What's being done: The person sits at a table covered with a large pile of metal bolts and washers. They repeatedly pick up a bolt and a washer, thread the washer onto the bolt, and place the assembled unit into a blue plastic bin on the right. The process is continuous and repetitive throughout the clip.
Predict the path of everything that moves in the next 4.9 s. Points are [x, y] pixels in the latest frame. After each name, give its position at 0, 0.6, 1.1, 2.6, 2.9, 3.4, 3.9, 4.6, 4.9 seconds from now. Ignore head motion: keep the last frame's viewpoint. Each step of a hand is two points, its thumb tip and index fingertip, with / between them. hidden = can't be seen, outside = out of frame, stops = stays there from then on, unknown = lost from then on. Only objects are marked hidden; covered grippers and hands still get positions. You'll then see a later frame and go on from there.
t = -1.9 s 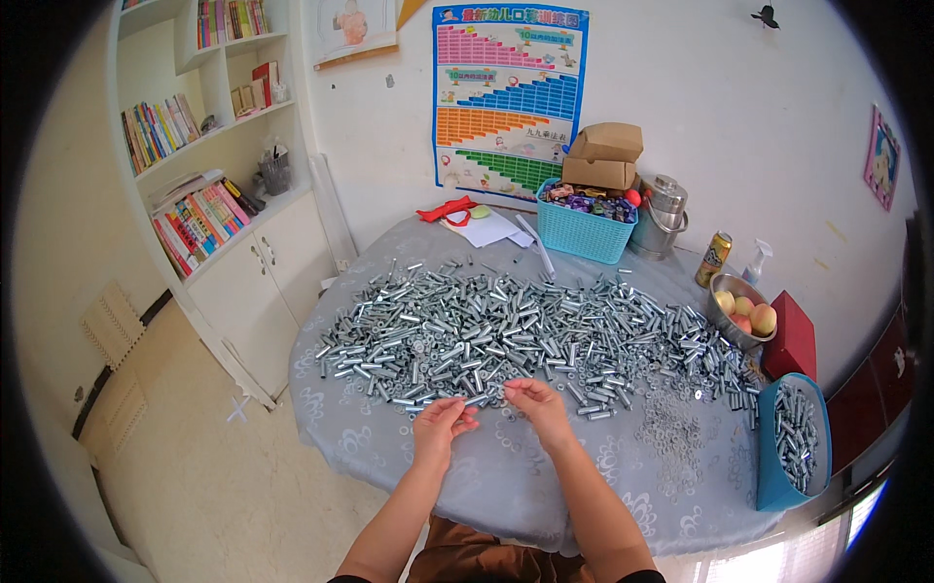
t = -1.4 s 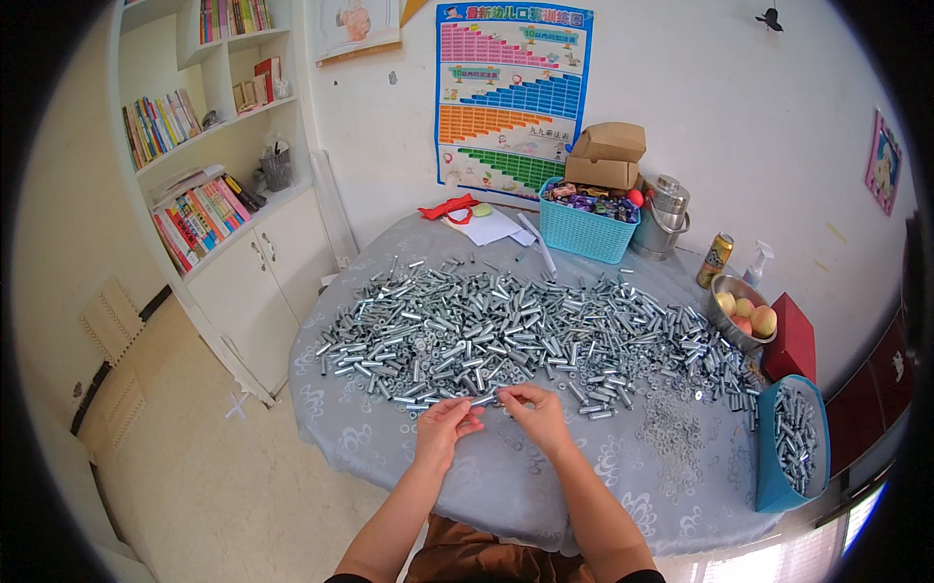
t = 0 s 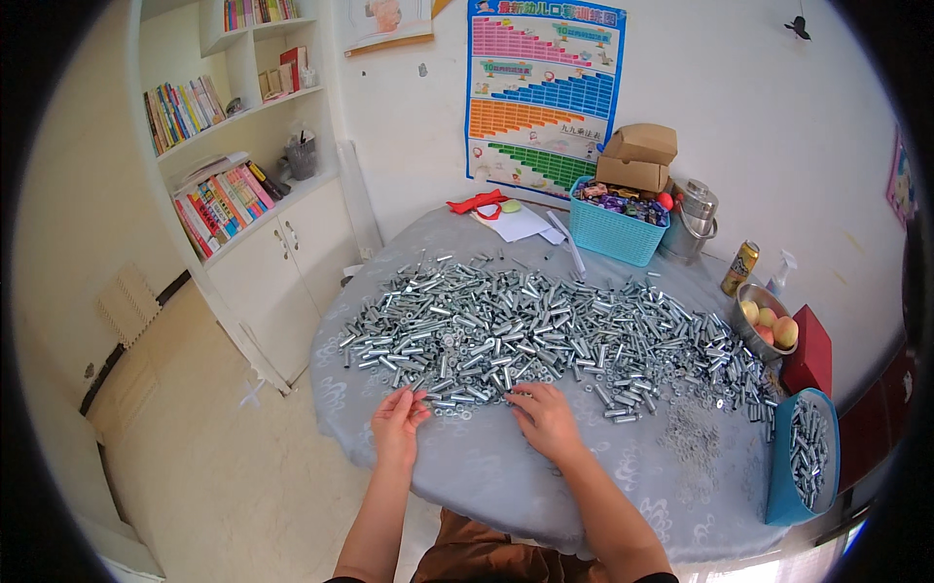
silver expansion bolt: [417, 398] [427, 395] [450, 397] [450, 396] [459, 400] stops
small metal nut: hidden hidden hidden [470, 413] [487, 392] [481, 402] [482, 401] [483, 396] hidden
left hand: [407, 395]/[409, 387] [415, 395]/[419, 388] [436, 402]/[439, 395] [437, 402]/[440, 396] [445, 406]/[447, 399] stops
right hand: [519, 411]/[511, 397] [464, 422]/[464, 414] [490, 399]/[489, 398] [476, 415]/[476, 407] [490, 399]/[490, 392] [484, 407]/[488, 402] [495, 396]/[482, 405] [497, 394]/[484, 403] [492, 394]/[484, 387]

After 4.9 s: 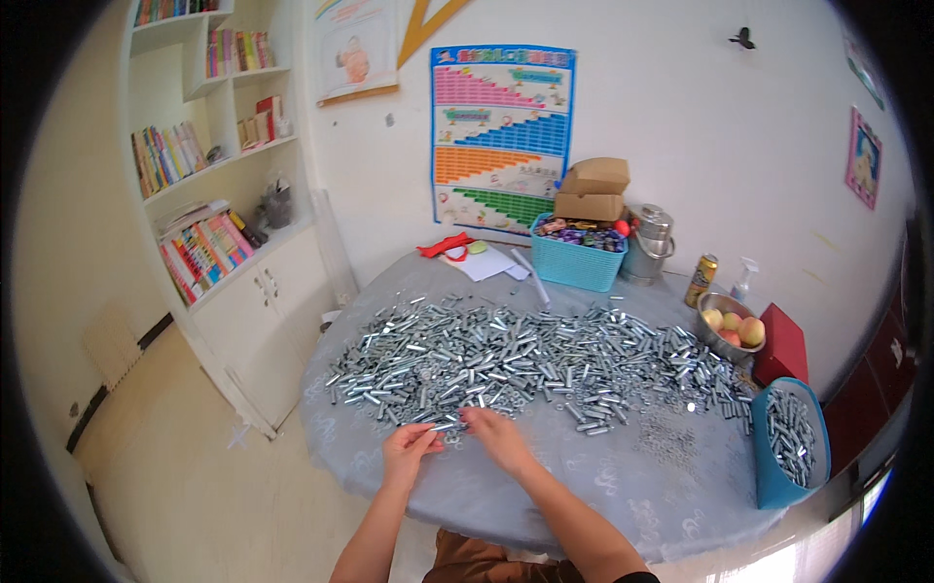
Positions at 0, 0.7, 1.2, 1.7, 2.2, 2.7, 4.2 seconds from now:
silver expansion bolt: [441, 427] [507, 438] hidden hidden hidden hidden hidden
handful of silver bolts: [588, 412] [588, 412] [597, 416] [597, 413] [604, 413] [719, 385] hidden
left hand: [430, 434]/[430, 427] [528, 437]/[529, 419] [573, 440]/[568, 400] [586, 436]/[582, 399] [590, 439]/[583, 414] [587, 434]/[601, 408] [558, 436]/[571, 418]
right hand: [466, 420]/[459, 415] [589, 422]/[585, 413] [615, 421]/[616, 402] [608, 422]/[605, 398] [603, 418]/[601, 396] [702, 392]/[707, 384] [596, 424]/[602, 410]

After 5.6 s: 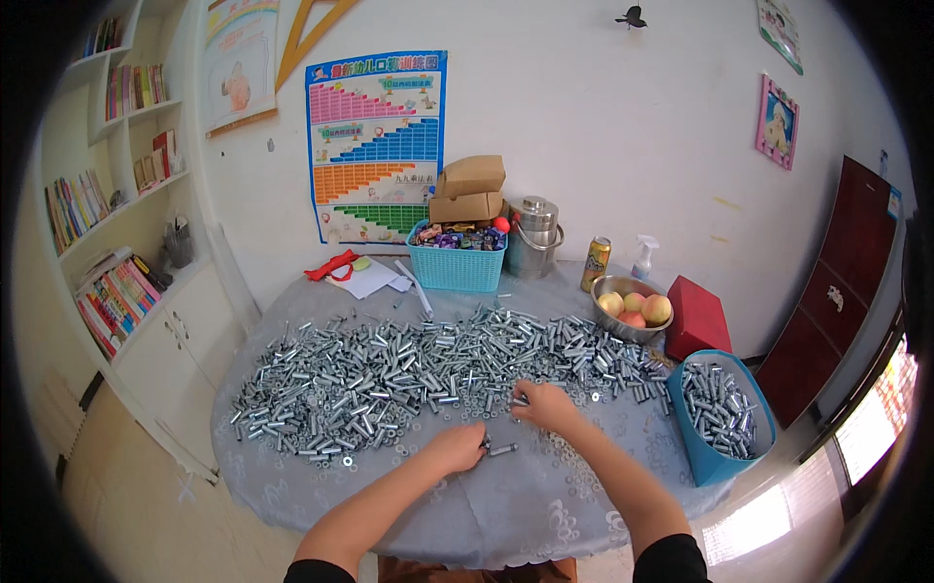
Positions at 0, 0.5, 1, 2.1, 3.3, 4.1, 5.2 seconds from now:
handful of silver bolts: [520, 401] [497, 448] [600, 405] hidden hidden hidden hidden
left hand: [485, 450]/[478, 439] [473, 457]/[461, 447] [508, 421]/[491, 431] [684, 376]/[681, 371] [468, 406]/[475, 402] [490, 427]/[491, 418] [493, 430]/[494, 423]
right hand: [513, 413]/[519, 399] [506, 458]/[503, 442] [596, 415]/[599, 397] [750, 417]/[753, 403] [528, 369]/[528, 356] [530, 374]/[534, 362] [531, 403]/[533, 388]

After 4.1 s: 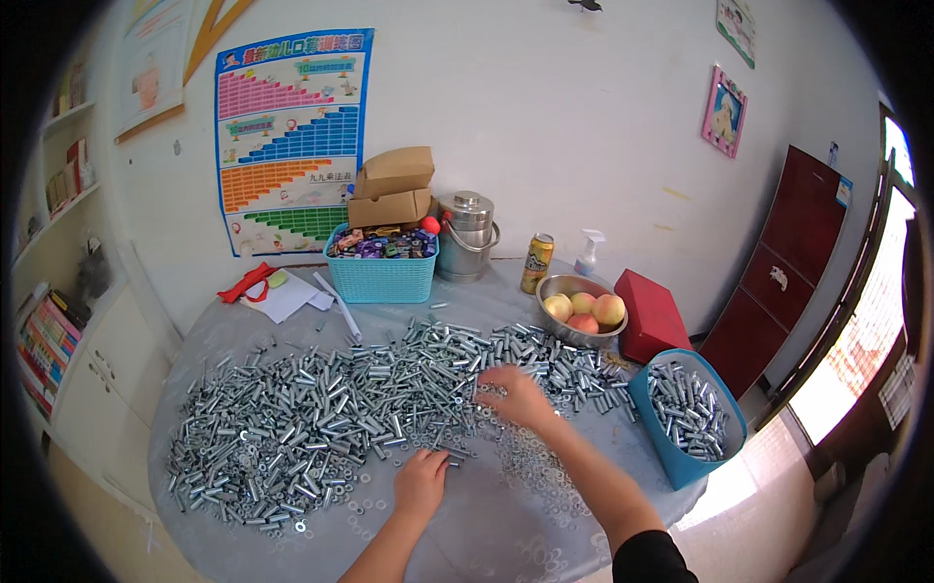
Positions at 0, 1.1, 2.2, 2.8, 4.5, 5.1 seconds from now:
left hand: [447, 464]/[445, 454] [451, 467]/[450, 459] [450, 470]/[445, 462] [440, 461]/[433, 458] [376, 445]/[374, 435] [381, 441]/[376, 433]
right hand: [481, 400]/[484, 385] [487, 431]/[486, 415] [578, 370]/[592, 363] [484, 388]/[491, 379] [437, 464]/[451, 434] [488, 462]/[480, 454]

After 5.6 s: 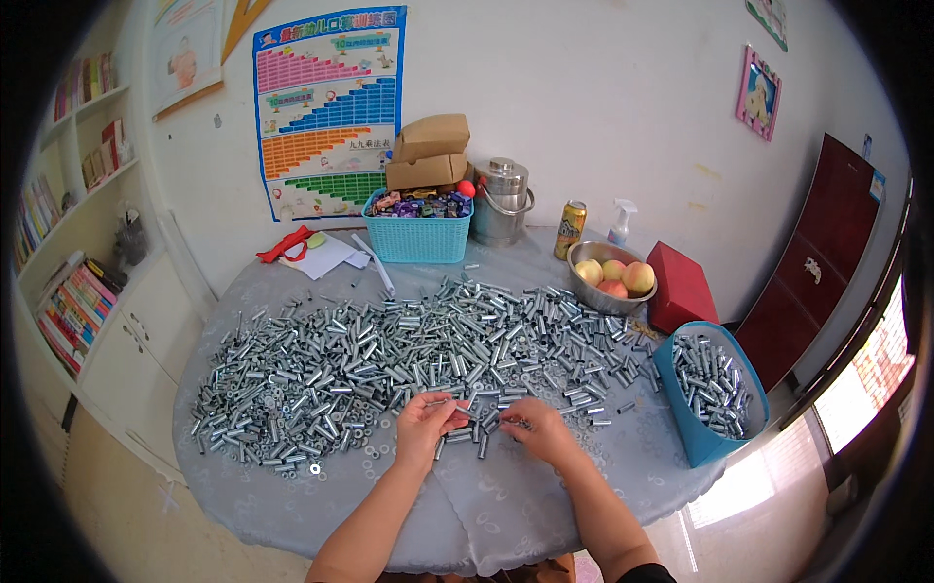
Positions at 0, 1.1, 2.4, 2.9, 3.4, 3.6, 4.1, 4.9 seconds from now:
silver expansion bolt: [458, 408] [479, 423] [479, 424] [478, 423] [479, 425] [479, 426] [488, 427] [493, 426]
silver metal sleeve: [512, 423] [499, 418] [486, 420] [485, 419] [486, 422] [486, 424] [495, 425] [498, 424]
small metal washer: hidden hidden hidden hidden hidden [543, 424] [533, 409] [515, 418]
left hand: [449, 403]/[449, 396] [473, 418]/[479, 422] [468, 421]/[471, 415] [467, 421]/[470, 416] [472, 422]/[473, 418] [472, 423]/[474, 420] [478, 428]/[481, 425] [480, 428]/[484, 429]
right hand: [506, 429]/[505, 419] [507, 423]/[508, 408] [551, 410]/[551, 397] [542, 426]/[543, 416] [549, 426]/[554, 417] [547, 426]/[551, 419] [537, 417]/[538, 414] [522, 426]/[522, 418]

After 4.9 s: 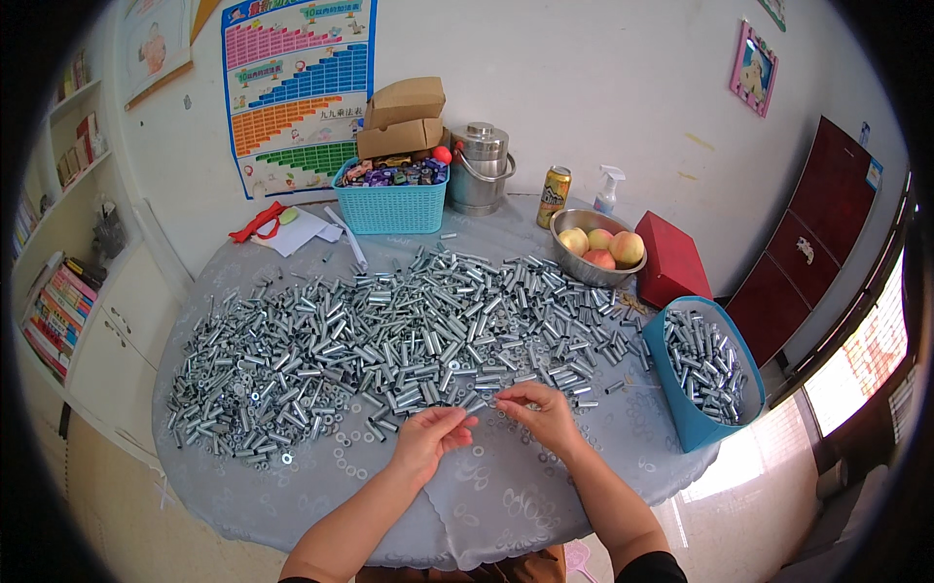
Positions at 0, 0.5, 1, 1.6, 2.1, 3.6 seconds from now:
small metal washer: hidden [477, 457] [503, 403] [494, 407] hidden hidden
right hand: [501, 409]/[501, 400] [484, 457]/[482, 445] [503, 409]/[508, 397] [499, 414]/[497, 401] [497, 427]/[497, 416] [502, 407]/[504, 398]

